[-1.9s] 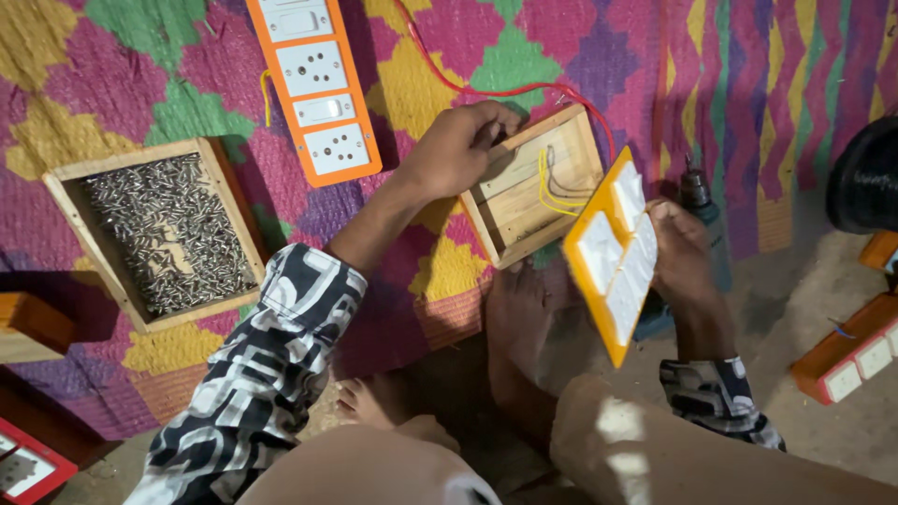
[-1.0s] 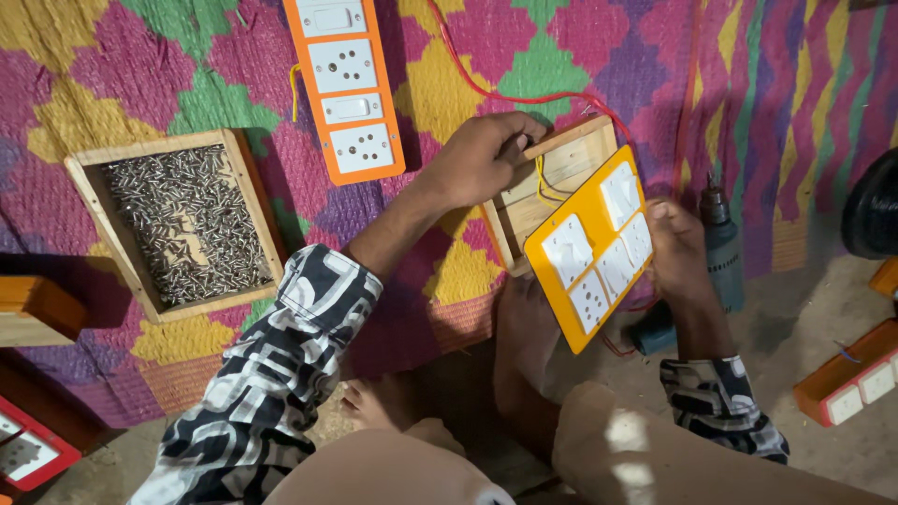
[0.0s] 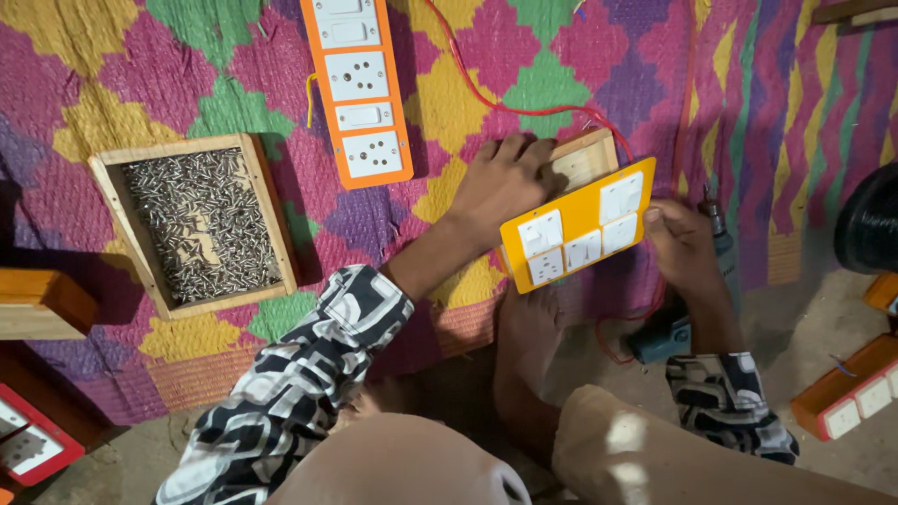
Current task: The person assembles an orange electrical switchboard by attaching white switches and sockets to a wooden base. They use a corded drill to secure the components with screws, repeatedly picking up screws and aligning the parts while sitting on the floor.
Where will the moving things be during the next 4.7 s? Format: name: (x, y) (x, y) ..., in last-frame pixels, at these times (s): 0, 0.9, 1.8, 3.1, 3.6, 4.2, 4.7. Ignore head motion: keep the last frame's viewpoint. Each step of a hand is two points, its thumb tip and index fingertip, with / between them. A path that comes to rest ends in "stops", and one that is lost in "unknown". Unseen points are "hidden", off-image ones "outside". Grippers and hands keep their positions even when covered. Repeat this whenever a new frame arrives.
yellow switchboard faceplate with white switches and sockets: (578, 226) (567, 221) (548, 203) (460, 264) (458, 275) stops
left hand: (546, 193)/(550, 178) (540, 153)/(540, 150) (506, 112)/(508, 91) (473, 261)/(476, 211) (467, 337)/(464, 231) (471, 334)/(459, 233) (459, 276)/(465, 229)
right hand: (652, 213)/(636, 211) (644, 215)/(624, 214) (617, 209)/(628, 199) (521, 295)/(533, 273) (533, 279)/(526, 259) (508, 286)/(519, 273) (508, 294)/(517, 270)

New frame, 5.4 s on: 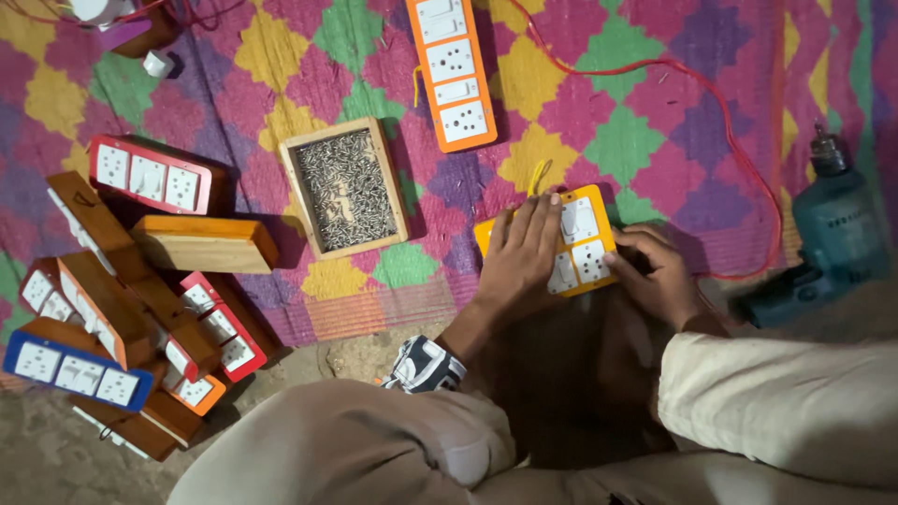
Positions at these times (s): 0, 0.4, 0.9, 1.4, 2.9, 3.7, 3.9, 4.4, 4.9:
yellow switchboard faceplate with white switches and sockets: (547, 245) (547, 251) (551, 251) (555, 248) (540, 251) (544, 243) (552, 237) (567, 212) (570, 219)
teal corded drill: (838, 227) (838, 227) (838, 227) (838, 227) (838, 227) (838, 227) (838, 227) (846, 226) (859, 241)
left hand: (553, 243)/(550, 193) (561, 306)/(543, 221) (554, 245)/(553, 210) (557, 239)/(560, 203) (535, 241)/(542, 209) (532, 233)/(534, 194) (551, 239)/(539, 200) (569, 206)/(557, 164) (573, 177)/(570, 156)
right hand: (606, 259)/(612, 240) (490, 189)/(466, 177) (493, 188)/(492, 186) (605, 206)/(605, 208) (564, 216)/(568, 207) (554, 207)/(565, 191) (566, 197)/(567, 181) (794, 264)/(795, 265) (829, 305)/(832, 286)

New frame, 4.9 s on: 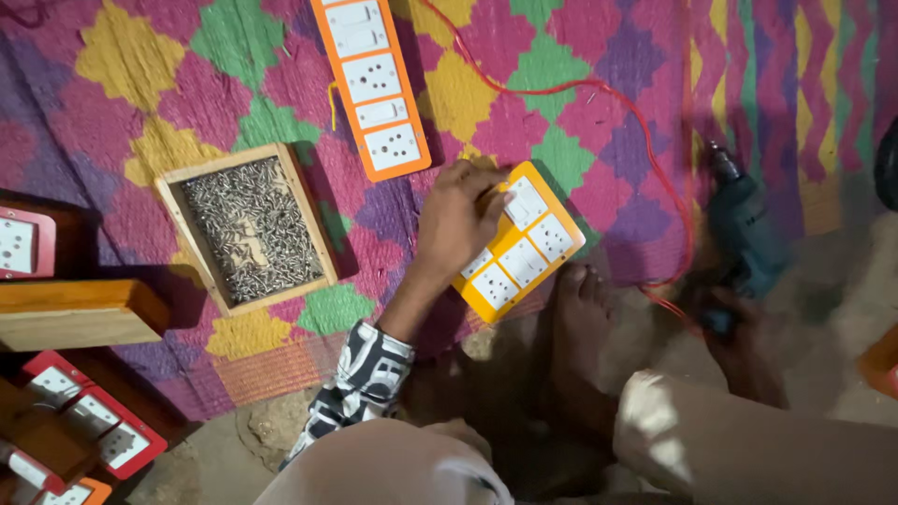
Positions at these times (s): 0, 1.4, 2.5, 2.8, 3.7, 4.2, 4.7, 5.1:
teal corded drill: (744, 236) (729, 222) (653, 223) (653, 223) (621, 209) (623, 190) (621, 174) (631, 148)
right hand: (726, 294)/(725, 275) (739, 299)/(771, 239) (690, 273)/(750, 166) (687, 274)/(747, 167) (659, 251)/(681, 131) (655, 233)/(664, 82) (657, 212)/(650, 114) (672, 193)/(656, 122)

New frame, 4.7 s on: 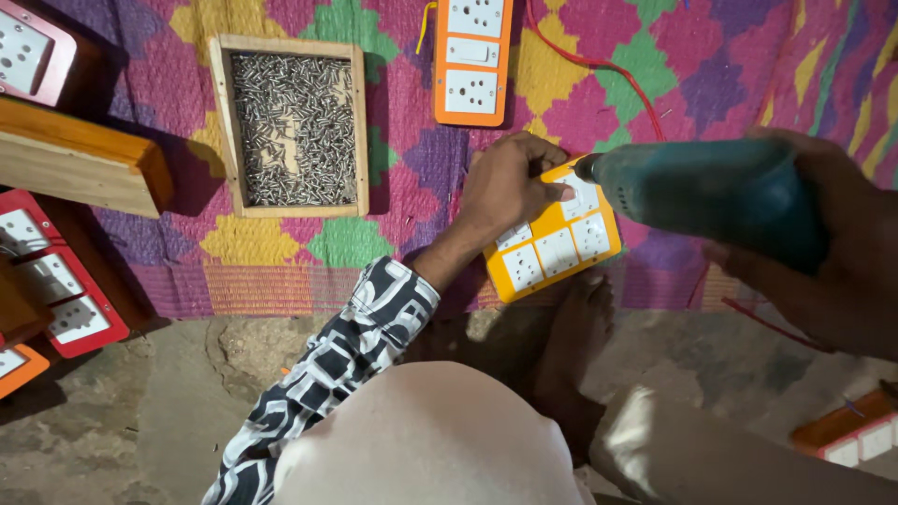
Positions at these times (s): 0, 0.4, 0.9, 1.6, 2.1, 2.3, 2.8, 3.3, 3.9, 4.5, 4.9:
yellow switchboard faceplate with white switches and sockets: (549, 227) (549, 228) (548, 229) (550, 230) (551, 233) (551, 233) (543, 232) (543, 232) (543, 232) (532, 231) (530, 231)
teal corded drill: (709, 194) (717, 173) (710, 175) (679, 170) (680, 181) (686, 175) (645, 222) (672, 233) (704, 278) (740, 360) (731, 355)
left hand: (569, 196)/(558, 162) (570, 196)/(559, 164) (569, 196)/(558, 164) (568, 198)/(555, 166) (571, 198)/(554, 170) (570, 200)/(553, 174) (439, 208)/(439, 186) (411, 239)/(413, 216) (468, 217)/(466, 208) (583, 270)/(592, 258) (579, 274)/(588, 266)
right hand: (723, 242)/(763, 141) (737, 230)/(750, 155) (723, 235)/(775, 121) (697, 224)/(747, 95) (695, 228)/(717, 101) (690, 222)/(700, 101) (678, 267)/(684, 170) (681, 284)/(701, 205) (699, 335)/(710, 294) (718, 405)/(710, 395) (720, 402)/(715, 393)

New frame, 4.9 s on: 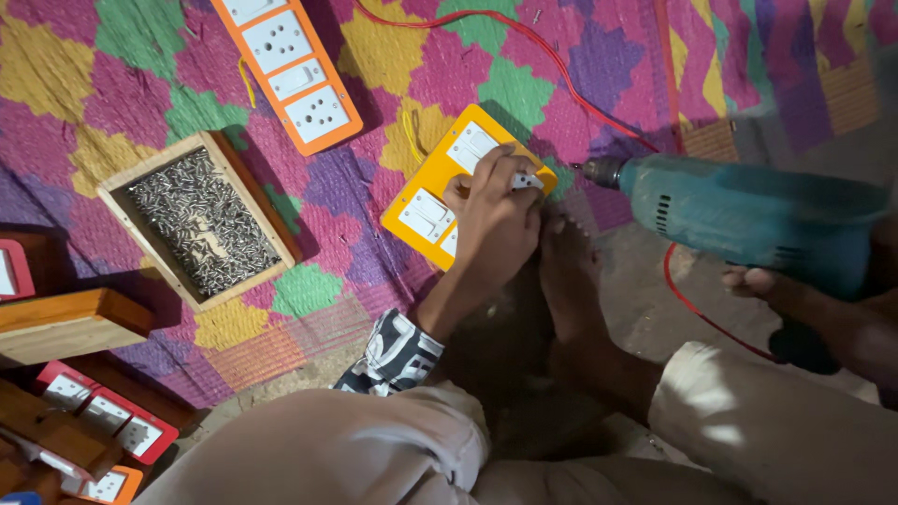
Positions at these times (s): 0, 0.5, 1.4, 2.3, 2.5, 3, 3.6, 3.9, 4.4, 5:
yellow switchboard faceplate with white switches and sockets: (469, 194) (468, 192) (469, 190) (472, 187) (473, 187) (476, 182) (483, 181) (484, 178) (488, 181) (488, 185)
teal corded drill: (751, 222) (730, 252) (699, 252) (696, 212) (688, 210) (665, 230) (658, 230) (657, 229) (667, 217) (740, 180)
left hand: (534, 213)/(540, 201) (534, 217)/(538, 209) (534, 215)/(539, 206) (535, 207)/(534, 176) (533, 210)/(532, 178) (539, 214)/(535, 181) (534, 204)/(540, 177) (540, 205)/(543, 174) (521, 211)/(508, 148) (509, 253)/(441, 173)
right hand: (752, 279)/(751, 270) (735, 311)/(746, 285) (715, 312)/(731, 254) (724, 263)/(736, 179) (715, 260)/(717, 169) (702, 272)/(705, 186) (695, 276)/(695, 185) (700, 278)/(695, 187) (723, 270)/(705, 170) (666, 234)/(692, 187)

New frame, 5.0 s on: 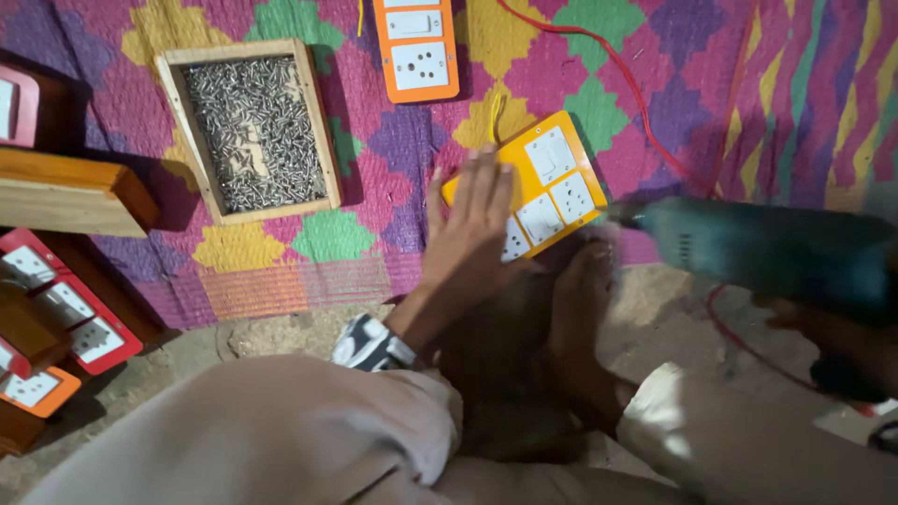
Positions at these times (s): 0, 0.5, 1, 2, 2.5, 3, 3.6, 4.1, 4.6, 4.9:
yellow switchboard faceplate with white switches and sockets: (526, 194) (512, 197) (516, 182) (563, 164) stops
teal corded drill: (769, 255) (817, 218) hidden hidden (714, 230) (776, 268) (780, 271) (721, 291) (677, 310) (690, 309)
left hand: (538, 262)/(503, 167) (178, 259)/(144, 192) (534, 269)/(495, 142) (454, 192)/(451, 145) (373, 197)/(381, 180) (523, 243)/(537, 231) (534, 240)/(536, 231) (537, 245)/(547, 234) stops
right hand: (692, 284)/(722, 250) (550, 275)/(552, 260) (547, 262)/(554, 247) unknown

